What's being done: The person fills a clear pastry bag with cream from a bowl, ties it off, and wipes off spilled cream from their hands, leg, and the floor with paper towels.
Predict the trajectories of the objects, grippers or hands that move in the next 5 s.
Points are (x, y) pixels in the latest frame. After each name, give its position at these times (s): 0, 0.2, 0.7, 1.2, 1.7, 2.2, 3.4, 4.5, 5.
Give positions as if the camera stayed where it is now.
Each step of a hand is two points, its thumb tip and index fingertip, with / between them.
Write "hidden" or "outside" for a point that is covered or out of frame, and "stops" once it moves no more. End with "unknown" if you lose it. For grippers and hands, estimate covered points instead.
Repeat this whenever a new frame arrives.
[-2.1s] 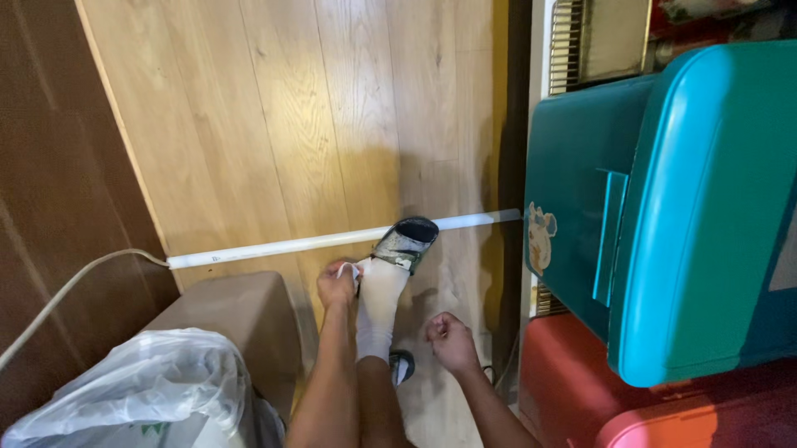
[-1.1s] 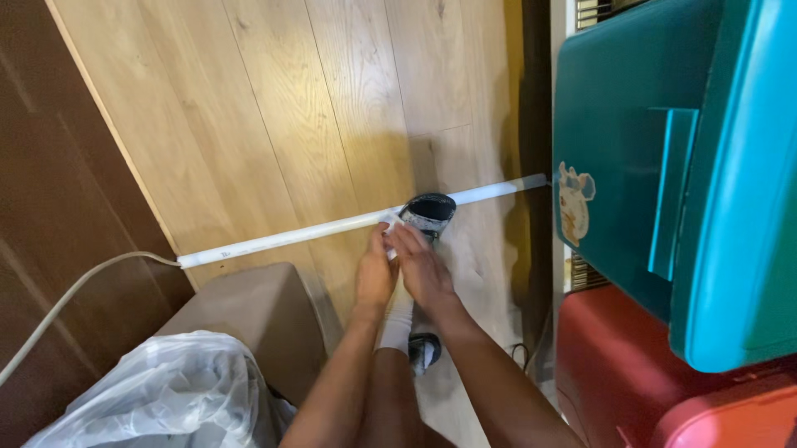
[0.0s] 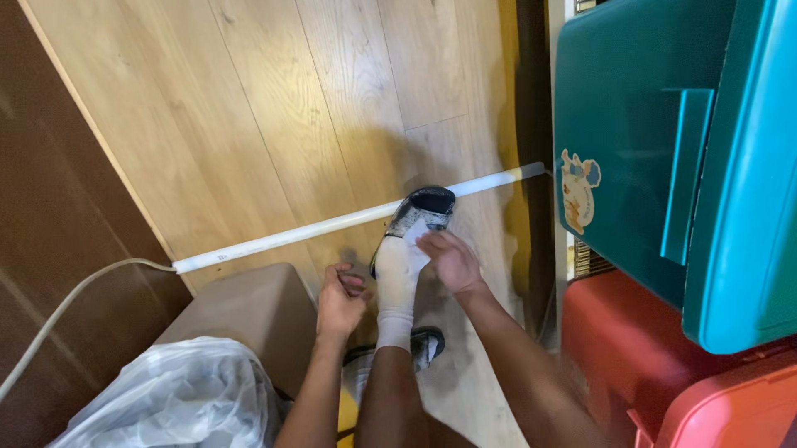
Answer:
small crumpled white paper towel: (418, 244) (420, 246) (454, 252) (432, 241) (414, 242) hidden hidden hidden hidden
left hand: (371, 291)/(351, 270) (373, 292)/(357, 278) (371, 282)/(363, 279) (366, 283)/(359, 281) (358, 275)/(354, 275) (360, 326)/(357, 325) outside unknown
right hand: (423, 249)/(417, 246) (427, 257)/(419, 248) (435, 254)/(445, 248) (439, 245)/(443, 237) (416, 245)/(423, 245) (363, 242)/(366, 235) outside unknown

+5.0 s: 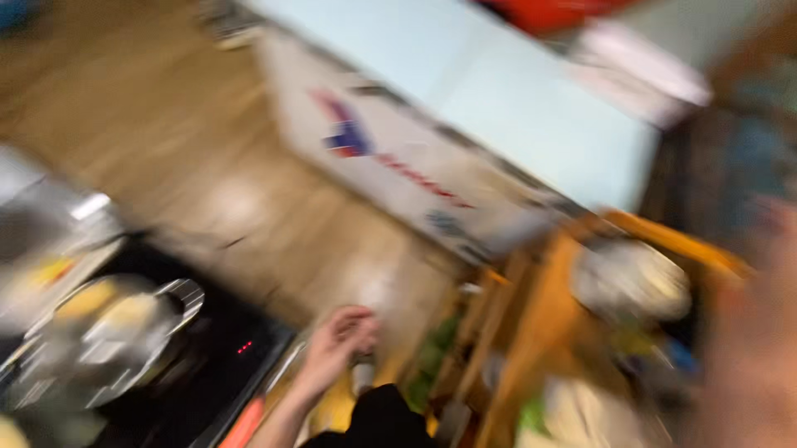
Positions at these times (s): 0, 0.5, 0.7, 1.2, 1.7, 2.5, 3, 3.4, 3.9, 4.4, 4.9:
large folded white paper towel: hidden hidden (412, 219) outside outside outside stops
left hand: (368, 329)/(369, 318) (334, 301)/(330, 299) (319, 324)/(312, 310) outside outside outside outside outside outside outside outside
right hand: (713, 176)/(726, 175) (482, 193)/(493, 196) (410, 254)/(426, 254) outside outside outside outside outside outside outside outside

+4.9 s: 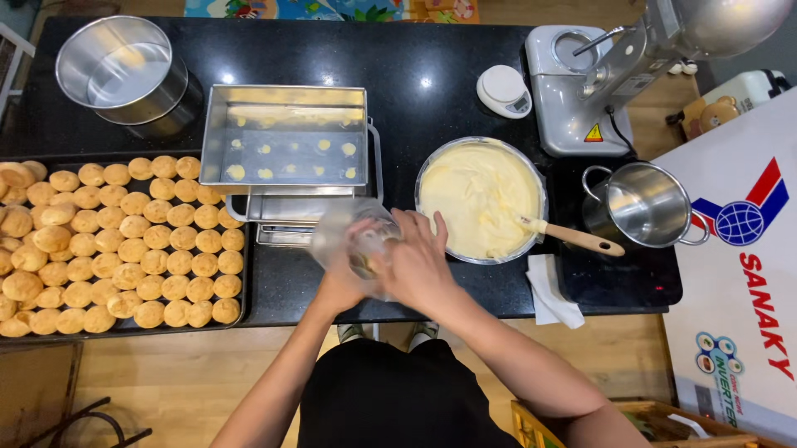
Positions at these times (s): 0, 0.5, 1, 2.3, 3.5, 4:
clear pastry bag with cream: (359, 243) (381, 244) (381, 247) (389, 253) (374, 248) (387, 247)
left hand: (398, 277)/(367, 216) (401, 269)/(373, 249) (404, 301)/(351, 248) (373, 296)/(368, 299) (312, 295)/(347, 278) (364, 269)/(358, 275)
right hand: (376, 260)/(391, 254) (394, 230)/(398, 248) (381, 258)/(388, 267) (400, 219)/(409, 216) (423, 227)/(401, 198) (433, 242)/(415, 235)

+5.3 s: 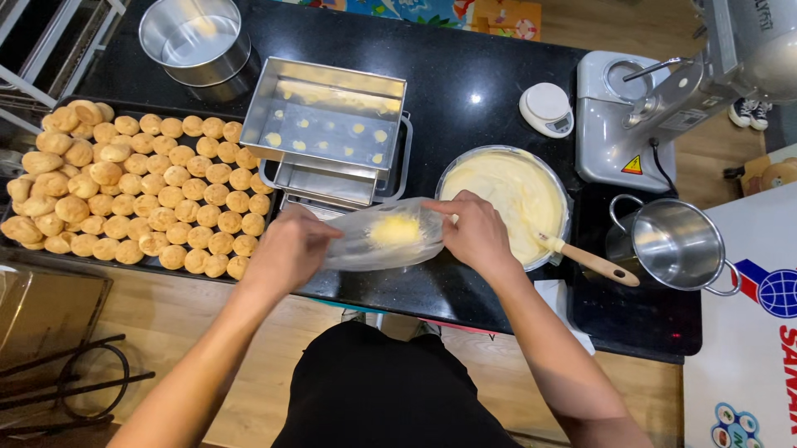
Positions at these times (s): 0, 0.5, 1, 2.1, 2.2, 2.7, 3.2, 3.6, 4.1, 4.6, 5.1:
clear pastry bag with cream: (389, 234) (366, 211) (354, 124) (518, 111) (518, 121) (503, 176) (579, 176) (593, 206) (616, 206) (607, 220) (585, 292)
left hand: (325, 245)/(343, 242) (231, 201)/(279, 193) (389, 154)/outside outside (531, 29)/outside (670, 154)/(630, 75) (560, 208)/(559, 149) (567, 245)/(599, 197) (608, 256)/(634, 168) (589, 253)/(594, 172) (367, 270)/(357, 259)
right hand: (450, 220)/(427, 202) (450, 198)/(430, 193) (416, 56)/(399, 41) (518, 92)/(477, 98) (524, 102)/(481, 105) (516, 133)/(516, 105) (652, 132)/(591, 164) (651, 141)/(610, 203) (699, 165)/(643, 177) (691, 184)/(623, 208) (649, 321)/(636, 320)

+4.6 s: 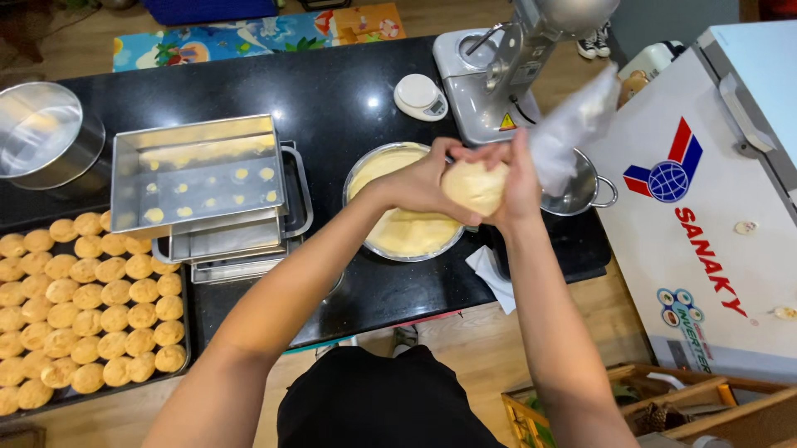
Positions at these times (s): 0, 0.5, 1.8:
clear pastry bag with cream: (478, 184) (501, 249) (530, 309)
left hand: (470, 218)/(455, 146) (292, 309)/(279, 303) (326, 306)/(292, 275)
right hand: (527, 131)/(487, 169) (558, 252)/(545, 256) (561, 261)/(565, 277)

